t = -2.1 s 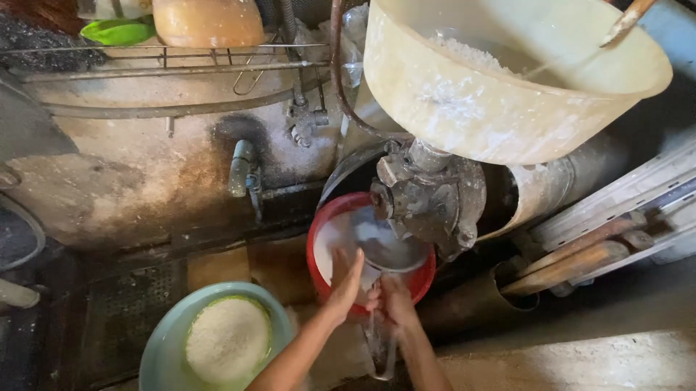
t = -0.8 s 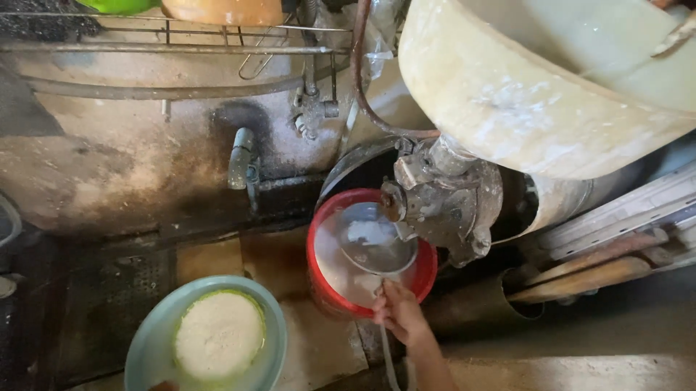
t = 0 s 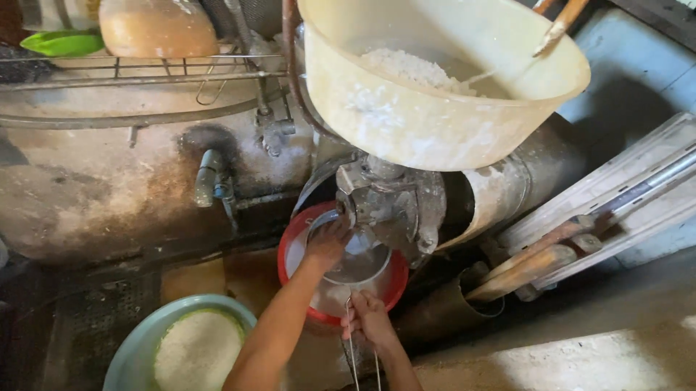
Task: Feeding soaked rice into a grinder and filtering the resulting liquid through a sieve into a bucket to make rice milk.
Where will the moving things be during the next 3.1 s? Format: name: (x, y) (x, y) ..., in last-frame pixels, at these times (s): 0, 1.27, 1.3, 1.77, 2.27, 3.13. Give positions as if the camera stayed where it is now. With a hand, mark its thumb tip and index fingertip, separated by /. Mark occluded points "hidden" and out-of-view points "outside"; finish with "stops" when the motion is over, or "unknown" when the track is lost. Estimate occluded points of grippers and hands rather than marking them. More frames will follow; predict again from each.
small clump of white rice pulp: hidden (345, 251) (345, 252) (248, 181) hidden hidden
left hand: (342, 255)/(353, 229) (339, 248)/(340, 242) (339, 250)/(339, 243) (227, 190)/(230, 186) (430, 31)/(444, 66) (198, 28)/(144, 58)

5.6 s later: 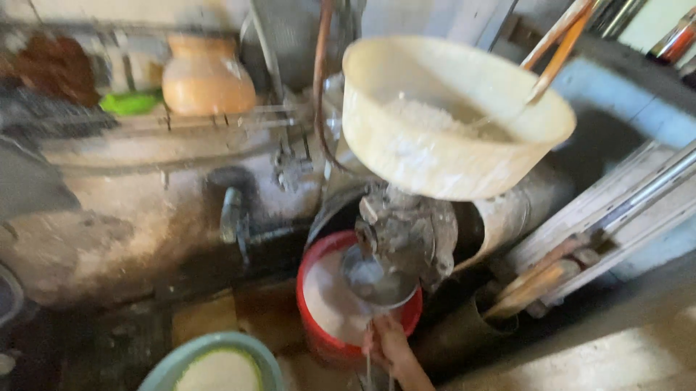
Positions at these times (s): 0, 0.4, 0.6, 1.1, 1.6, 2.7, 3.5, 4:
metal sieve with wire handle: (380, 285) (376, 284) (370, 283) (375, 284) (380, 284) (372, 290) (357, 278) (356, 279)

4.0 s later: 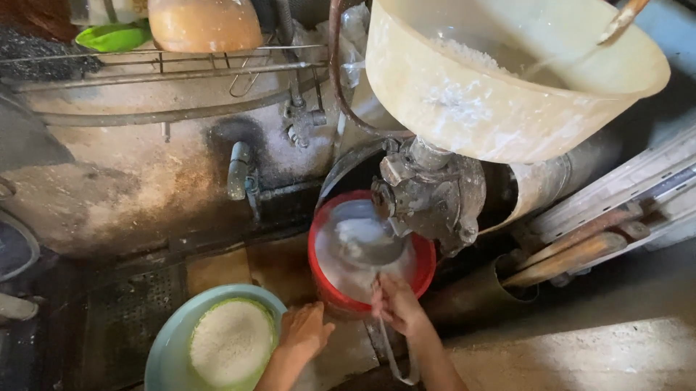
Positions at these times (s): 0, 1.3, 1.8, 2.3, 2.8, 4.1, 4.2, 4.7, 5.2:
metal sieve with wire handle: (370, 242) (397, 244) (390, 238) (389, 242) (398, 246) (369, 249) (383, 241) (384, 249) (396, 247)
right hand: (381, 273)/(374, 291) (390, 274)/(384, 285) (382, 264)/(378, 278) (383, 274)/(381, 283) (390, 278)/(389, 289) (382, 278)/(377, 291) (383, 273)/(378, 282) (382, 279)/(379, 291) (390, 276)/(388, 288)

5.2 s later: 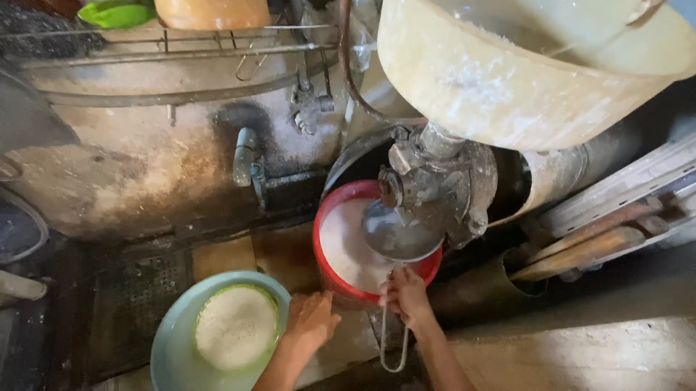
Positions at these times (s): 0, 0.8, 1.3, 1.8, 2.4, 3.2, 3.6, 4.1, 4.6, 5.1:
metal sieve with wire handle: (402, 238) (394, 219) (396, 222) (392, 224) (393, 226) (386, 238) (403, 233) stops
right hand: (395, 267)/(393, 278) (387, 251)/(388, 259) (386, 260)/(389, 265) (382, 264)/(389, 266) (385, 263)/(388, 269) (396, 268)/(386, 281) (398, 259)/(387, 269) (396, 265)/(391, 275) (397, 264)/(390, 276) (394, 270)/(394, 279)

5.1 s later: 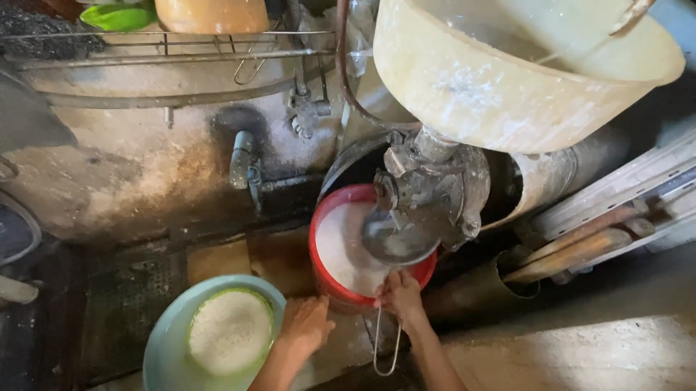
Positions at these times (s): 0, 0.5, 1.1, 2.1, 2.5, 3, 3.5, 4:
metal sieve with wire handle: (399, 241) (397, 241) (382, 241) (375, 243) (393, 240) stops
left hand: (331, 322)/(325, 299) (331, 323)/(324, 302) (332, 324)/(325, 305) (327, 324)/(323, 315) (328, 320)/(326, 310) (331, 322)/(325, 304) (346, 256)/(345, 241) (395, 143)/(393, 153)

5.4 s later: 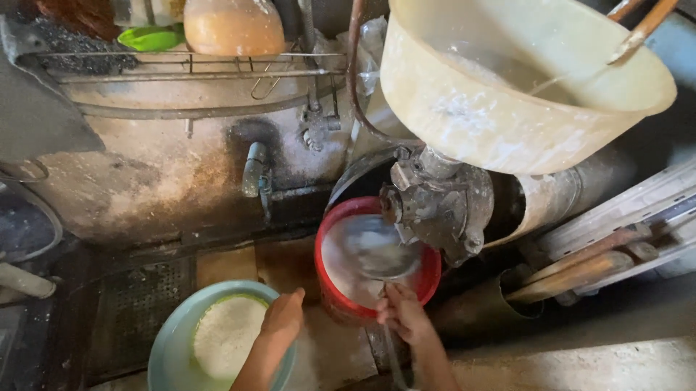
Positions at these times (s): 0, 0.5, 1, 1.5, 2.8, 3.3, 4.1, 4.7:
left hand: (282, 314)/(297, 312) (279, 304)/(291, 302) (309, 323)/(304, 319) (314, 322)/(307, 308) (317, 330)/(310, 326) (320, 330)/(315, 322) (318, 331)/(312, 318) (320, 328)/(315, 313)

